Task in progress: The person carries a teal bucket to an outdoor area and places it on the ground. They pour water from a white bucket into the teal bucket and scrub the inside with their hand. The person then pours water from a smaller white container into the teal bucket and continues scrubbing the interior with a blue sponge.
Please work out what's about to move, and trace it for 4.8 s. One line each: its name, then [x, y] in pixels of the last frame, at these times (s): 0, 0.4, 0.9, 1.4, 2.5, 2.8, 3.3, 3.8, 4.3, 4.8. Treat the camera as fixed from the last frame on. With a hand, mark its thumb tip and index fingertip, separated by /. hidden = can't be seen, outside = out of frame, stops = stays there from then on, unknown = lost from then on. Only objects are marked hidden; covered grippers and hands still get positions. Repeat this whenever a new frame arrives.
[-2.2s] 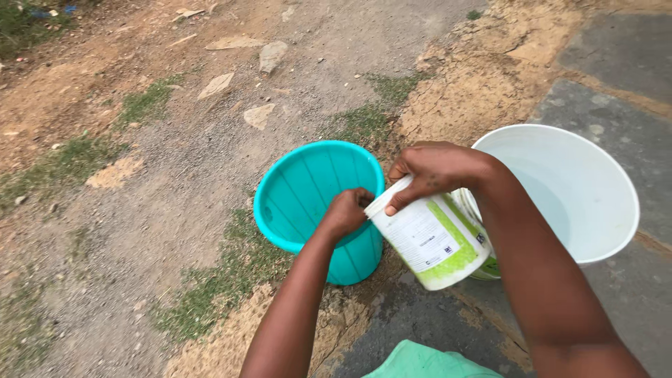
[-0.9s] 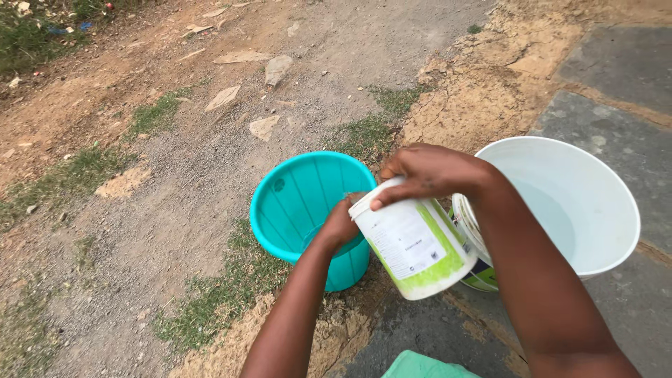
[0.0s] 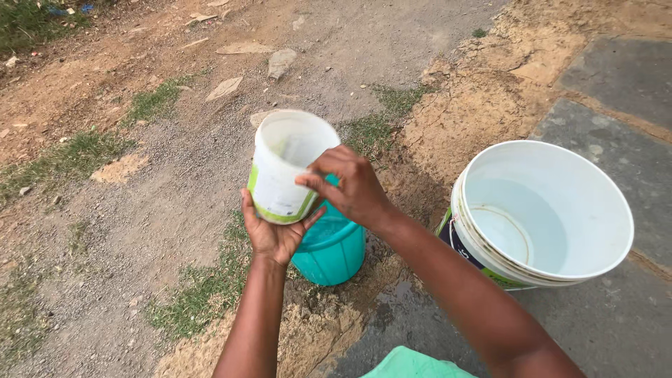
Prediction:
teal plastic bucket: [328, 244] [328, 244] [342, 222] [345, 227] [345, 227] [345, 227] [345, 222] [319, 174] [320, 180] [323, 182]
small white container with green label: [290, 168] [262, 169] [264, 174] [309, 166] [286, 178] [347, 145] [541, 200] [505, 221] stops
left hand: [239, 192]/[287, 171] [216, 195]/[247, 174] [221, 193]/[247, 173] [278, 165]/[287, 156] [260, 174]/[266, 175] [287, 203]/[253, 203] [305, 229]/[298, 221] [283, 220]/[266, 205] [289, 227]/[272, 211] [291, 230]/[274, 214]
right hand: [301, 177]/[310, 165] [349, 257]/[341, 229] [382, 256]/[376, 246] [375, 161]/[366, 162] [322, 182]/[321, 175] [391, 143]/[394, 121] [541, 192]/[551, 166] [376, 182]/[394, 160] [379, 191]/[383, 166] [382, 194]/[389, 166]

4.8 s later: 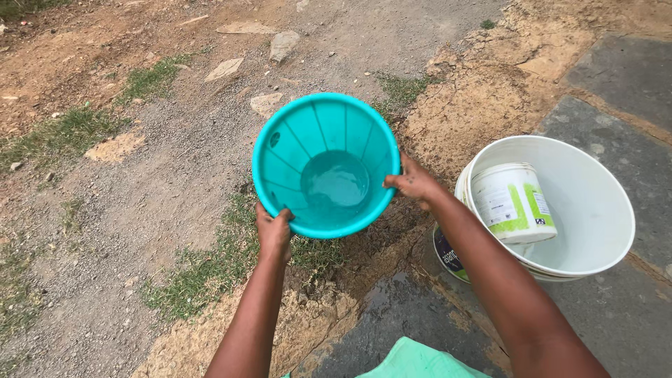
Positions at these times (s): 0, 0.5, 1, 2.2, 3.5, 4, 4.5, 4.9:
teal plastic bucket: [327, 166] [317, 163] [335, 164] [335, 189] [344, 183] [358, 185] [347, 190] [343, 189]
left hand: [290, 214]/[273, 197] [284, 209]/[266, 190] [282, 189]/[270, 178] [268, 206]/[271, 203] [283, 235]/[285, 239] [287, 222]/[288, 223] [304, 219]/[300, 218] [269, 254]/[252, 247]
right hand: [384, 181]/[392, 154] [358, 186]/[378, 138] [328, 212]/[330, 214] [404, 170]/[398, 178] [360, 171]/[361, 160] [346, 217]/[341, 213] [341, 226]/[340, 223] [342, 245]/[349, 231]

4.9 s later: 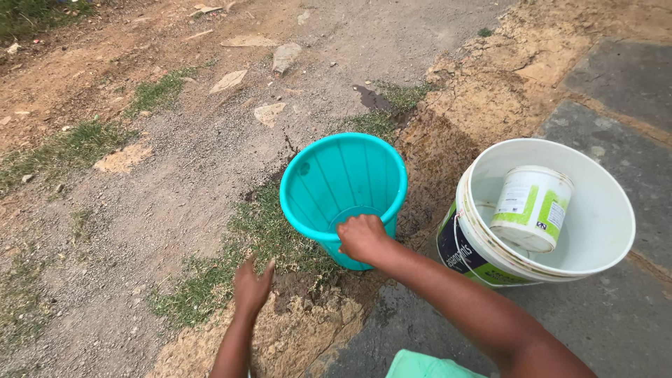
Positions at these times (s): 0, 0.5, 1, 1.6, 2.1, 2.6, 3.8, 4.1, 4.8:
teal plastic bucket: [343, 197] [349, 199] [346, 199] [343, 197] [343, 197] [343, 197] [338, 196] [351, 193] [384, 233]
oval soap dish: [229, 366] [229, 366] [224, 365] [327, 293] [370, 322] [391, 321] [396, 314] stops
blue sponge: [235, 369] [235, 369] [232, 366] [326, 295] [364, 314] [384, 317] [342, 220] [338, 204] hidden
left hand: [271, 264]/[253, 257] [247, 353]/[216, 351] [249, 374]/[218, 358] [334, 324]/[311, 272] [367, 341]/[357, 279] [394, 343]/[371, 288] [281, 205]/[265, 207] [310, 213]/[278, 191] [327, 233]/[323, 198]
right hand: [343, 253]/[350, 238] [349, 258]/[354, 238] [343, 256]/[355, 233] [335, 269]/[339, 266] [378, 319]/[368, 306] [396, 327]/[390, 313] [359, 230]/[340, 216] [348, 216]/[336, 200] [353, 268]/[348, 254]

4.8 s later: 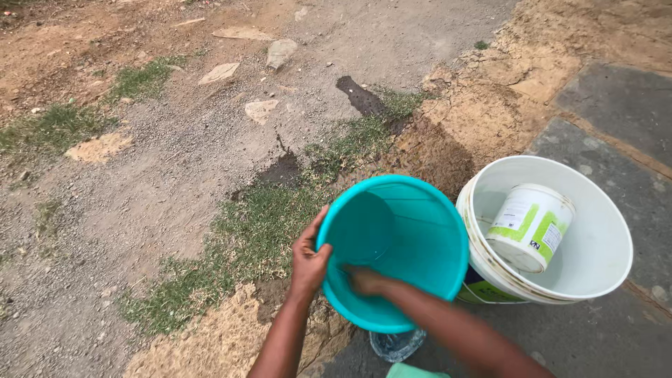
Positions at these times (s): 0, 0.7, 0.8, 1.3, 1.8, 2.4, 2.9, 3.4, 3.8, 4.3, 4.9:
teal plastic bucket: [393, 253] [395, 256] [396, 254] [394, 247] [395, 242] [397, 245] [397, 247] [400, 247] [400, 248] [393, 253] [382, 244]
blue sponge: hidden hidden hidden hidden [363, 251] hidden hidden [386, 237] [377, 229] [364, 218] [348, 203]
left hand: [327, 247]/[325, 209] [332, 258]/[336, 214] [333, 258]/[336, 214] [332, 252]/[336, 210] [333, 248]/[338, 208] [336, 251]/[340, 212] [333, 256]/[338, 217] [334, 254]/[342, 214] [336, 253]/[344, 214] [327, 256]/[332, 217] [321, 237]/[313, 210]
right hand: [345, 280]/[340, 264] [340, 243]/[348, 233] [336, 215]/[346, 206] [363, 215]/[375, 209] [326, 236]/[338, 230] [356, 243]/[369, 244] [365, 211]/[374, 214] [357, 209]/[364, 211] [357, 240]/[361, 245] [335, 216]/[329, 218] [359, 192]/[353, 190]

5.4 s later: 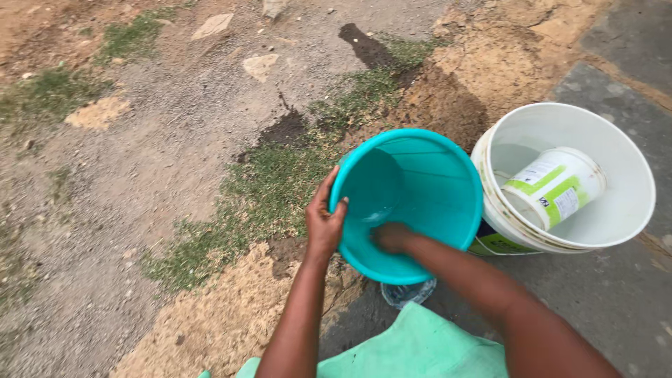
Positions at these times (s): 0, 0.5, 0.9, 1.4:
teal plastic bucket: [405, 207] [411, 217] [415, 217] [381, 203]
left hand: [344, 200]/[335, 168] [346, 211]/[344, 176] [350, 203]/[346, 179] [310, 190]/[316, 179]
right hand: [374, 240]/[378, 240] [418, 186]/[408, 166] [340, 210]/[335, 211] [360, 283]/[342, 249]

